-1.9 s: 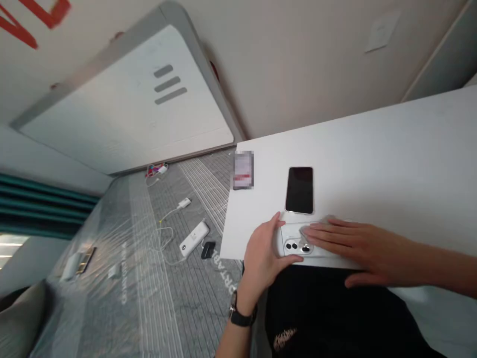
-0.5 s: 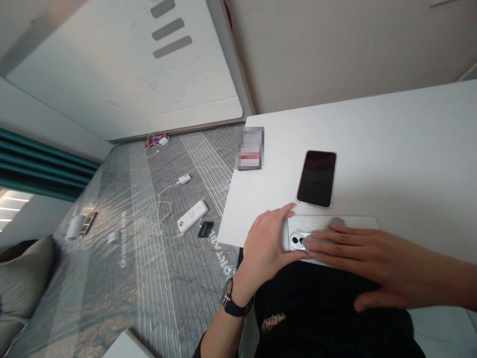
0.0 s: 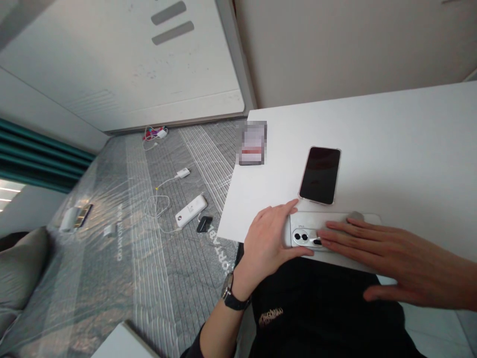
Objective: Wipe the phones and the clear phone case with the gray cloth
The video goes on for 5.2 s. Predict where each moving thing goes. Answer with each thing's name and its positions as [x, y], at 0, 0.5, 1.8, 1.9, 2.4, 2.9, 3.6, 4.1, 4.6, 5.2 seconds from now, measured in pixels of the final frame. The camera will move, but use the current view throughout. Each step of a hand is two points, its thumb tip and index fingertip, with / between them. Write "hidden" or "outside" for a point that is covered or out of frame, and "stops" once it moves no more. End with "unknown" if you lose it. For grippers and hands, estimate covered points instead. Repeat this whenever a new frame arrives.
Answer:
white-backed smartphone: [334, 232] [333, 236] [338, 236] [334, 234] [338, 237] [346, 245] [345, 234] [333, 227] [333, 229] [343, 230]
gray cloth: [347, 223] [360, 229] [374, 224] [345, 216] [377, 225] [387, 230] [376, 212] [368, 200] [362, 176] [377, 174]
left hand: [317, 256]/[299, 201] [316, 259]/[299, 201] [313, 258]/[299, 198] [312, 257]/[298, 197] [311, 255]/[298, 200] [314, 267]/[309, 224] [309, 239]/[312, 211] [305, 244]/[305, 202] [306, 243]/[305, 202] [317, 256]/[307, 197]
right hand: [359, 296]/[327, 246] [371, 298]/[340, 247] [378, 304]/[350, 239] [352, 296]/[324, 233] [374, 275]/[349, 240] [379, 272]/[356, 248] [383, 241]/[361, 229] [357, 207]/[335, 191] [346, 188]/[328, 176] [373, 170]/[363, 164]

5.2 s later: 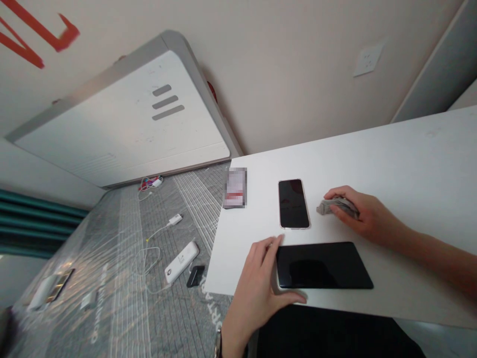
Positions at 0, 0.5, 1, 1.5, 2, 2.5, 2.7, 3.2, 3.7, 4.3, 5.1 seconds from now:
gray cloth: [337, 207] [337, 263] [297, 260] [348, 251] [300, 260] [350, 259] [315, 265] [345, 249] [322, 267] [352, 251] [351, 265]
left hand: [306, 298]/[284, 235] [300, 293]/[285, 244] [306, 297]/[286, 246] [307, 296]/[286, 245] stops
right hand: [332, 204]/[325, 199] [366, 279]/[332, 271] [313, 332]/[283, 277] [365, 314]/[338, 264] [318, 333]/[285, 279] [374, 337]/[342, 276] [337, 339]/[304, 284] [361, 311]/[335, 263] [341, 340]/[308, 287] [369, 324]/[339, 266] [371, 344]/[340, 281]

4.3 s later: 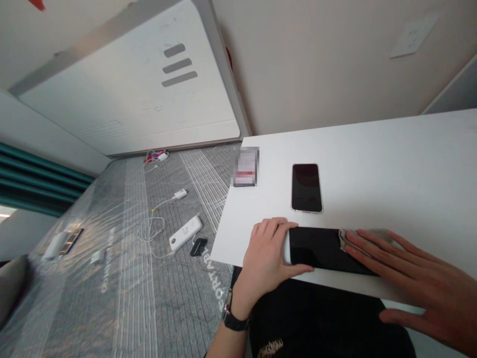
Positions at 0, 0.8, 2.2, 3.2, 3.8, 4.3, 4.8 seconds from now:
gray cloth: [362, 240] [360, 252] [355, 231] [340, 249] [363, 236] [367, 240] [367, 240]
left hand: [314, 272]/[298, 227] [313, 272]/[299, 227] [313, 272]/[298, 227] [316, 275]/[299, 228] [312, 271]/[296, 227] [305, 263]/[296, 225] [307, 264]/[296, 225]
right hand: [369, 307]/[348, 252] [368, 324]/[347, 265] [357, 291]/[341, 243] [338, 313]/[322, 256] [363, 295]/[349, 244] unknown

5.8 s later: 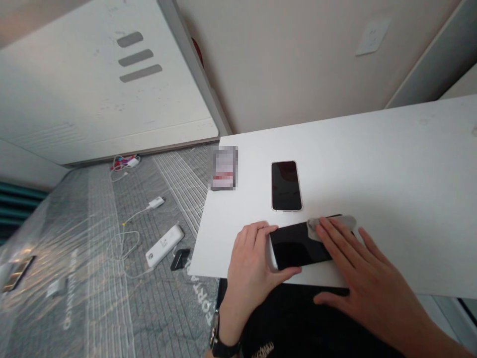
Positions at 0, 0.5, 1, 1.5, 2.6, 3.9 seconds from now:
gray cloth: [329, 227] [296, 249] [308, 220] [316, 223] [345, 218] [341, 219]
left hand: [294, 271]/[278, 232] [291, 266]/[277, 236] [299, 268]/[277, 238] [303, 271]/[272, 231] [293, 278]/[285, 237] [294, 283]/[283, 237]
right hand: [309, 298]/[314, 233] [307, 322]/[299, 244] [289, 297]/[288, 233] [301, 287]/[300, 228] [337, 272]/[339, 219] [327, 274]/[332, 223]

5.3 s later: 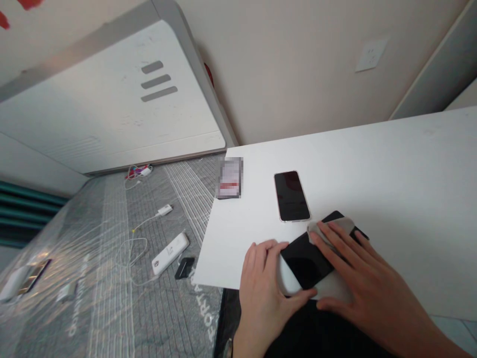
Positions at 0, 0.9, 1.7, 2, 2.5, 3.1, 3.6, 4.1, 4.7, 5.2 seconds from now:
white-backed smartphone: [322, 252] [307, 253] [316, 252] [321, 251] [321, 251] [319, 252] [317, 252] [317, 251] [324, 249] [323, 248]
gray cloth: [329, 232] [340, 222] [343, 224] [374, 220] [373, 215] [341, 229] [335, 234] [342, 235] [319, 254] [325, 244]
left hand: [307, 289]/[288, 246] [295, 281]/[282, 243] [298, 285]/[282, 247] [300, 288]/[283, 248] [303, 291]/[283, 250] [303, 289]/[283, 249] [311, 294]/[284, 249] [315, 292]/[284, 249] [304, 276]/[285, 249] [317, 281]/[287, 247]
right hand: [312, 298]/[314, 236] [316, 273]/[326, 222] [327, 274]/[328, 227] [365, 252]/[353, 219] [393, 241]/[368, 214] [332, 277]/[326, 234] [321, 287]/[320, 236] [325, 289]/[324, 239] [313, 307]/[296, 270] unknown

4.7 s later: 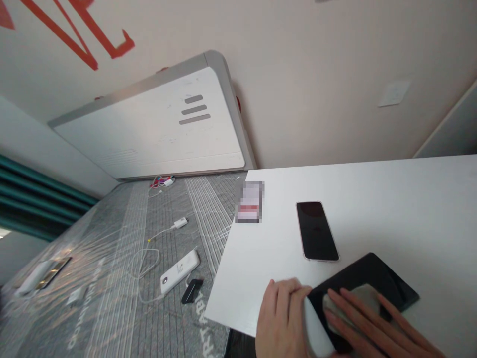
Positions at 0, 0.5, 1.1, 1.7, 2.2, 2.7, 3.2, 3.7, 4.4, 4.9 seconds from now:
white-backed smartphone: [358, 302] [357, 301] [353, 301] [354, 307] [367, 301] [368, 315] [380, 321] [427, 353] [420, 344] [435, 357]
gray cloth: [351, 307] [359, 296] [369, 280] [390, 277] [404, 274] [390, 295] [463, 334] outside [438, 357] outside
left hand: [333, 333]/[309, 292] [351, 346]/[313, 292] [345, 341]/[314, 292] [336, 335]/[328, 296] [335, 325]/[351, 303] [332, 330]/[353, 310] [370, 334]/[368, 304] [388, 346]/[389, 323] [377, 350]/[410, 349] [423, 351]/[380, 306]

